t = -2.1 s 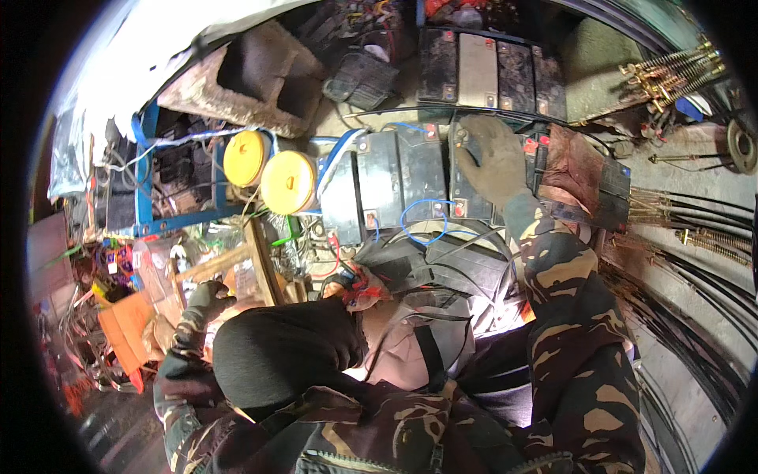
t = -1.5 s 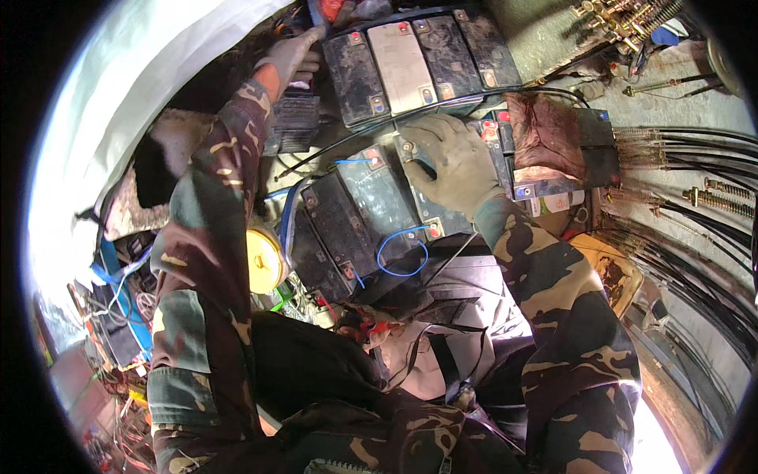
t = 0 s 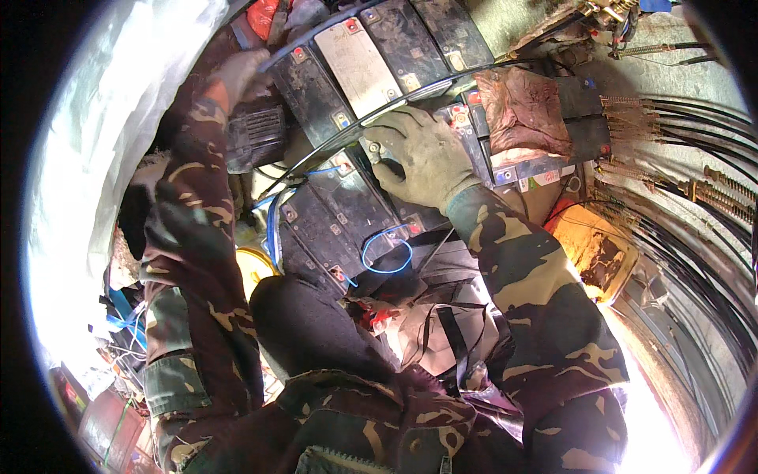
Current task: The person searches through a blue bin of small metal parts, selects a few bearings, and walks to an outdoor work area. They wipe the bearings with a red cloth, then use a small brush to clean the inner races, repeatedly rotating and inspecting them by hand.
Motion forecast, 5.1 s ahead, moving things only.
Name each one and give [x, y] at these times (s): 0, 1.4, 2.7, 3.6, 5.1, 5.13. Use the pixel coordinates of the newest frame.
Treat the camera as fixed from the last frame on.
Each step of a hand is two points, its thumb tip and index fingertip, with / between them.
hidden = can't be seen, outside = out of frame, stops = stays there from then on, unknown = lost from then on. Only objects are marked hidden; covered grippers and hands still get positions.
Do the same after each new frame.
blue plastic parts bin: [290, 21] [289, 11] [308, 37] [341, 55] [380, 217] [379, 216]
left hand: [267, 51]/[268, 65] [314, 57]/[313, 45] [318, 11]/[311, 3] [381, 147]/[338, 131] [419, 366]/[406, 344] [419, 368]/[405, 342]
right hand: [381, 164]/[370, 133] [384, 169]/[370, 138] [381, 162]/[375, 132] [410, 121]/[414, 113] [456, 338]/[449, 323] [456, 339]/[450, 323]

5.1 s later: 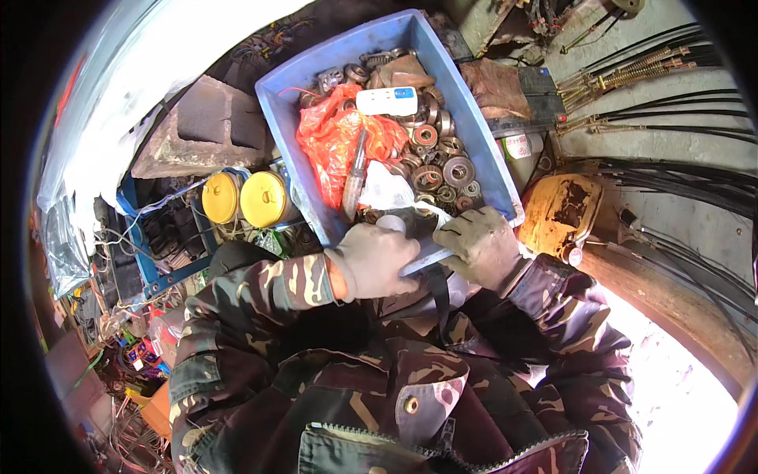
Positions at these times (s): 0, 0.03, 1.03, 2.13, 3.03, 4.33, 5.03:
red plastic bag: [341, 140] [341, 140] [387, 139] [410, 213] [399, 251] [395, 244] [395, 235]
white and blue remote control: [387, 101] [387, 101] [387, 101] [387, 101] [426, 173] hidden [393, 175]
brown sandpaper scrap: [400, 73] [400, 73] [400, 73] [400, 73] [400, 73] hidden [433, 122]
left hand: [411, 287]/[400, 261] [411, 287]/[399, 259] [384, 171]/[366, 145] [448, 271]/[454, 260] [413, 189]/[443, 142] [440, 185]/[441, 161] [427, 126]/[415, 119]
right hand: [448, 261]/[441, 240] [447, 261]/[441, 240] [452, 261]/[447, 235] [444, 204]/[432, 170] [408, 243]/[403, 218] [420, 255]/[413, 236] [423, 252]/[417, 237]

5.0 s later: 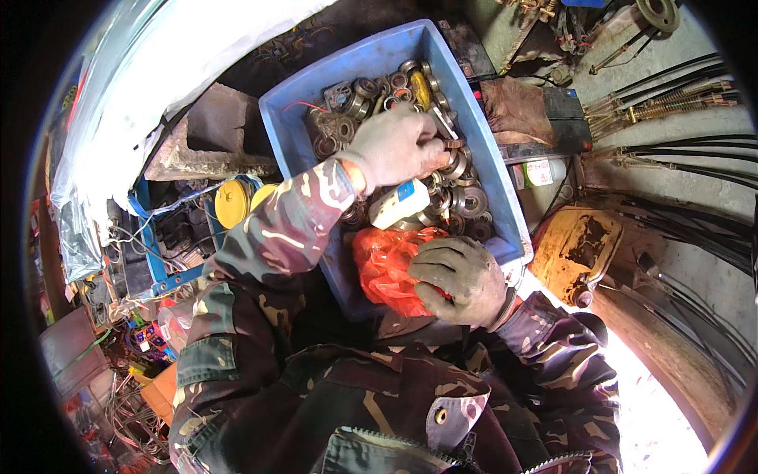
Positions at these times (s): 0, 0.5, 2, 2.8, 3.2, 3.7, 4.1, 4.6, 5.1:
red plastic bag: [393, 268] [392, 265] [393, 264] [387, 253] stops
reddish cylindrical metal tool: [405, 139] [405, 139] [405, 139] [405, 139] [460, 178] [445, 211] stops
brown sandpaper scrap: [438, 154] [447, 187] stops
left hand: [440, 150]/[429, 141] [389, 76]/[387, 68] [392, 97]/[386, 89] [456, 132]/[428, 88] [471, 204]/[471, 159] [473, 312]/[491, 279] [443, 330]/[462, 295] [372, 139]/[368, 126] [391, 143]/[384, 131]
right hand: [422, 287]/[416, 271] [421, 283]/[418, 271] [421, 273]/[416, 252] [499, 224]/[470, 226] [540, 195]/[525, 189] [559, 195]/[539, 194] [567, 194]/[549, 189] [553, 188]/[537, 186] [532, 193]/[524, 188]

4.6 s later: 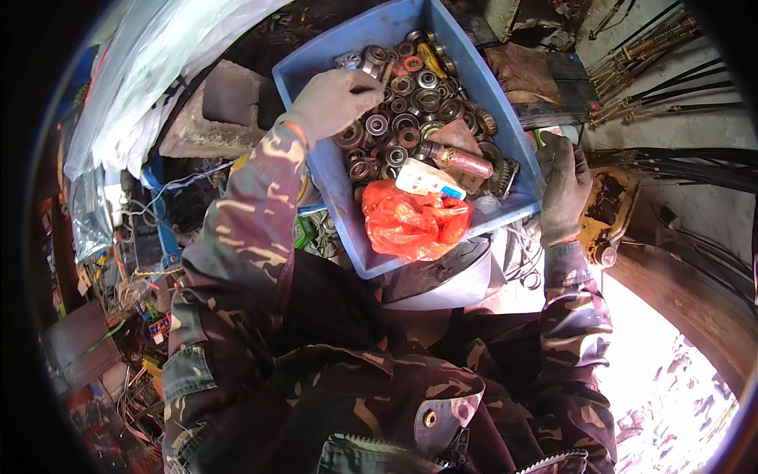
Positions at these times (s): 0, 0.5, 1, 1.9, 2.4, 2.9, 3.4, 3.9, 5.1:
shiny steel bearing ring: hidden hidden hidden [439, 31] [519, 131] [538, 152] [539, 153] [543, 141] [545, 150]
left hand: [382, 98]/[377, 89] [401, 106]/[394, 97] [418, 79]/[414, 68] [423, 25]/[454, 28] [500, 81]/[510, 80] [425, 84]/[419, 74] [438, 15]/[427, 18] [531, 66]/[529, 56] [507, 7]/[490, 6]
right hand: [564, 137]/[548, 137] [544, 141]/[535, 141] [540, 141]/[535, 139] [567, 123]/[550, 122] [548, 111]/[511, 105] [549, 124]/[520, 119] [555, 124]/[522, 117] [564, 120]/[529, 109] [554, 125]/[525, 110]

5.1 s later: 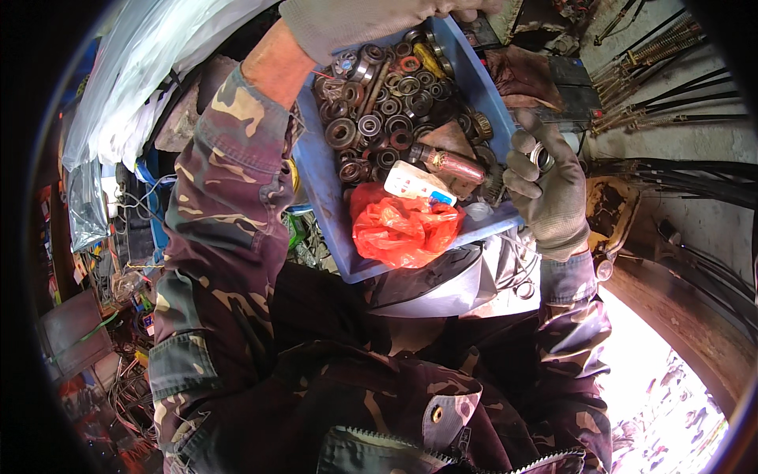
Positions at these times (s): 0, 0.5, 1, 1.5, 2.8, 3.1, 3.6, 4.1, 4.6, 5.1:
shiny steel bearing ring: [540, 156] [538, 160] [519, 152] [513, 147] [506, 127] [507, 130] [520, 153] [538, 156] stops
left hand: [500, 1]/[485, 3] outside [467, 0]/outside [449, 46]/[443, 32] [490, 125]/[493, 119] [498, 140]/[494, 129] [504, 101]/[504, 82] outside outside outside
right hand: [551, 130]/[520, 114] [547, 135]/[518, 118] [552, 127]/[503, 113] [569, 124]/[497, 109] [528, 134]/[504, 112] [524, 135]/[499, 118] [535, 136]/[504, 121] [551, 144]/[511, 129] [557, 143]/[515, 125] [562, 145]/[519, 127]

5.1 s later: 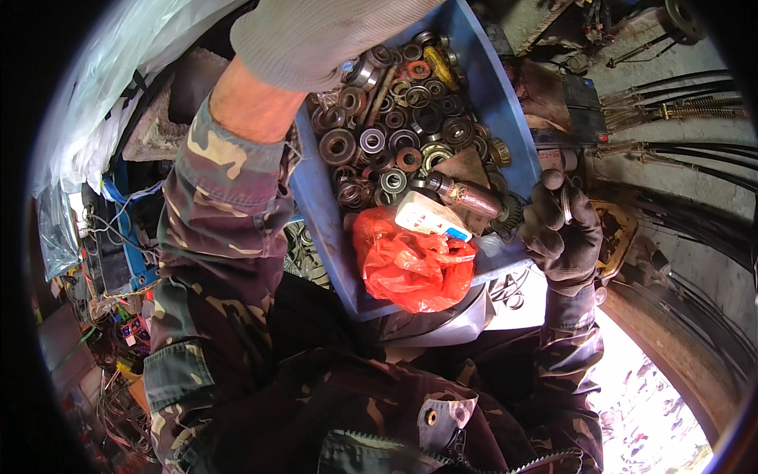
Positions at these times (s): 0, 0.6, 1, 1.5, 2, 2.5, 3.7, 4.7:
shiny steel bearing ring: [565, 203] [533, 200] outside hidden outside outside outside [694, 444]
right hand: [585, 191]/[548, 170] [547, 186]/[519, 175] [644, 464]/[566, 446] unknown

